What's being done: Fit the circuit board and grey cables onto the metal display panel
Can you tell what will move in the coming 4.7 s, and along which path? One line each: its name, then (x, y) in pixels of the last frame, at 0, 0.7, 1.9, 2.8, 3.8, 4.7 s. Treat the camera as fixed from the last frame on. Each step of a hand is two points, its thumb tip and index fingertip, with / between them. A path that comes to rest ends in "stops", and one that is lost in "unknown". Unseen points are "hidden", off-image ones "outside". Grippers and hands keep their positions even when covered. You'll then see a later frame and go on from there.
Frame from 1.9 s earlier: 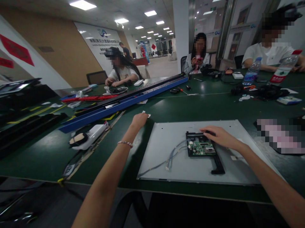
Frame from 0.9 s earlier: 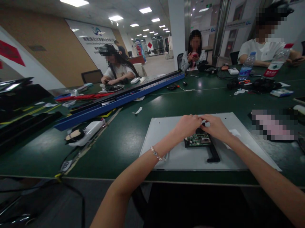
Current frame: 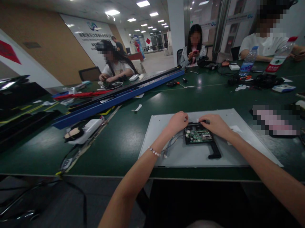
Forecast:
grey metal display panel: (202, 137) (202, 137) (202, 137) (202, 137) (202, 137) (161, 138)
long white tape strip: (137, 108) (138, 106) (175, 143) hidden (171, 147) (107, 140)
left hand: (186, 121)/(188, 121) (151, 110)/(148, 107) (166, 135)/(173, 132) (174, 145)/(176, 144) (174, 148)/(172, 137) (165, 152)/(171, 148)
right hand: (202, 122)/(198, 123) (205, 119)/(199, 118) (205, 119)/(199, 119) (203, 120)/(198, 121) (252, 152)/(242, 136) (196, 166)/(184, 147)

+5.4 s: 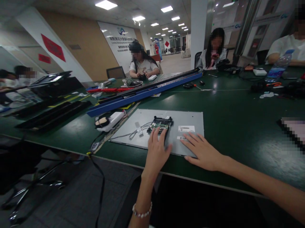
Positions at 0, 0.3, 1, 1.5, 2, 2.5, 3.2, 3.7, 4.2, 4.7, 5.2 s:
grey metal display panel: (164, 131) (165, 131) (166, 132) (168, 129) (168, 129) (168, 129) (168, 129) (168, 129) (168, 129) (179, 136) (199, 140)
circuit board in black bracket: (160, 127) (159, 125) (155, 119) (158, 116) stops
short white tape strip: (167, 117) (167, 117) (167, 117) (167, 117) (158, 105) (162, 105) stops
long white tape strip: (139, 129) (139, 129) (139, 129) (140, 114) (156, 102) stops
left hand: (170, 144)/(168, 132) (167, 141)/(165, 128) (159, 127)/(156, 117) (135, 118)/(137, 118) (155, 107)/(157, 107) (160, 108)/(162, 105) (159, 107)/(162, 103) (139, 112)/(135, 107) (131, 113)/(132, 112) (136, 114)/(136, 113) (149, 119)/(148, 116)
right hand: (185, 159)/(181, 141) (186, 160)/(181, 142) (186, 159)/(181, 141) (186, 159)/(181, 141) (186, 158)/(181, 140) (186, 157)/(181, 140) (187, 158)/(182, 140) (192, 160)/(185, 141) (215, 122)/(217, 113) (228, 125)/(232, 117) (243, 141)/(249, 123)

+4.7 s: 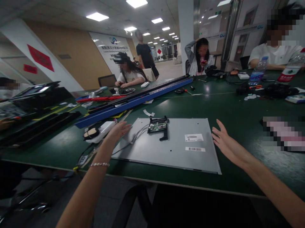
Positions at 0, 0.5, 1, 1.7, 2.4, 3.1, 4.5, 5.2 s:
grey metal display panel: (169, 143) (187, 146) (195, 147) (203, 145) stops
circuit board in black bracket: (158, 127) (158, 127) (158, 127) (158, 127) (158, 127) (191, 130) (200, 140) (200, 140)
grey cables: (134, 137) (134, 137) (134, 137) (166, 138) (170, 152) stops
left hand: (127, 123)/(128, 123) (141, 128)/(140, 125) (152, 132)/(151, 127) (168, 140)/(165, 130) (185, 125)/(174, 108) (189, 137)/(181, 117) (156, 120)/(156, 113) (151, 116)/(152, 117)
right hand: (214, 129)/(219, 121) (230, 143)/(234, 126) (237, 157)/(237, 142) (243, 155)/(240, 142) (242, 152)/(239, 140) stops

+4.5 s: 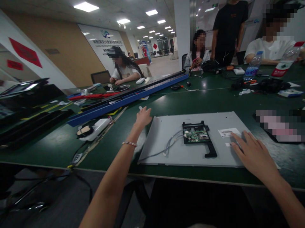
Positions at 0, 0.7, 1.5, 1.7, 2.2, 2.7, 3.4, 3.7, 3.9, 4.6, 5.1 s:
short white tape strip: hidden (149, 111) (173, 122) (189, 121) (192, 122) (194, 121) (195, 122) stops
long white tape strip: (141, 108) (146, 106) (157, 118) (157, 118) (157, 118) (157, 118) (157, 118) (157, 118) (157, 118) (159, 119) (161, 120)
left hand: (151, 117)/(152, 109) (147, 113)/(147, 114) (171, 124)/(171, 127) (183, 124)/(184, 126) (187, 124)/(187, 126) (185, 124)/(187, 123) (185, 125)/(187, 126) (185, 125)/(187, 126) (184, 125)/(186, 125) (159, 115)/(158, 110) (158, 118)/(160, 115)
right hand: (235, 145)/(233, 135) (234, 145)/(233, 135) (234, 144)/(232, 133) (214, 140)/(207, 128) (195, 123)/(192, 124) (200, 123)/(196, 124) (199, 123)/(195, 124) (201, 123)/(196, 124) (201, 123)/(196, 122) (203, 124)/(198, 123) (202, 125)/(196, 123)

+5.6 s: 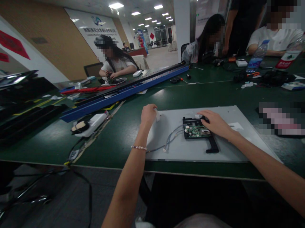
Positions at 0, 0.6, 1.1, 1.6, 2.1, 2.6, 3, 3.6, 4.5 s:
grey metal display panel: (200, 133) (200, 133) (200, 133) (200, 133) (200, 133) (200, 133) (199, 133) (174, 131) (152, 129)
circuit board in black bracket: (197, 130) (196, 130) (196, 130) (196, 130) (196, 130) (196, 130) (196, 130) (168, 127) (148, 124)
long white tape strip: (158, 115) (173, 132) (172, 132) (172, 135) (174, 137) (172, 136) (172, 136) (144, 132) (144, 132)
left hand: (152, 111)/(158, 108) (164, 126)/(171, 123) (170, 130)/(172, 123) (175, 140)/(175, 133) (173, 140)/(173, 132) (173, 140)/(169, 127) (171, 138)/(168, 127) (173, 139)/(172, 130) (157, 137)/(150, 123)
right hand: (203, 119)/(196, 115) (202, 120)/(195, 115) (202, 120)/(196, 117) (201, 121)/(195, 118) (201, 121)/(195, 118) (227, 125)/(219, 117) (240, 148)/(231, 133) (200, 144)/(194, 132) (171, 140)/(170, 129)

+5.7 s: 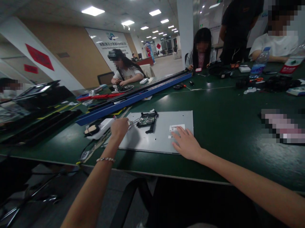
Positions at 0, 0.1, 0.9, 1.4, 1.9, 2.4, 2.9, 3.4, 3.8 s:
grey metal display panel: (155, 131) (155, 131) (155, 131) (155, 131) (155, 131) (155, 131) (160, 130) (175, 133) (185, 135)
long white tape strip: (129, 122) (129, 111) (147, 108) stops
left hand: (126, 122)/(128, 122) (126, 113)/(127, 112) (142, 109)/(142, 105) (130, 122)/(126, 122) (131, 121)/(125, 122) (128, 120)/(123, 121) (127, 119)/(124, 121) (131, 120)/(134, 124) (140, 120)/(139, 124)
right hand: (173, 143)/(172, 133) (173, 143)/(172, 133) (173, 142)/(172, 132) (173, 143)/(172, 133) (180, 134)/(179, 124) (181, 133)/(180, 123) unknown

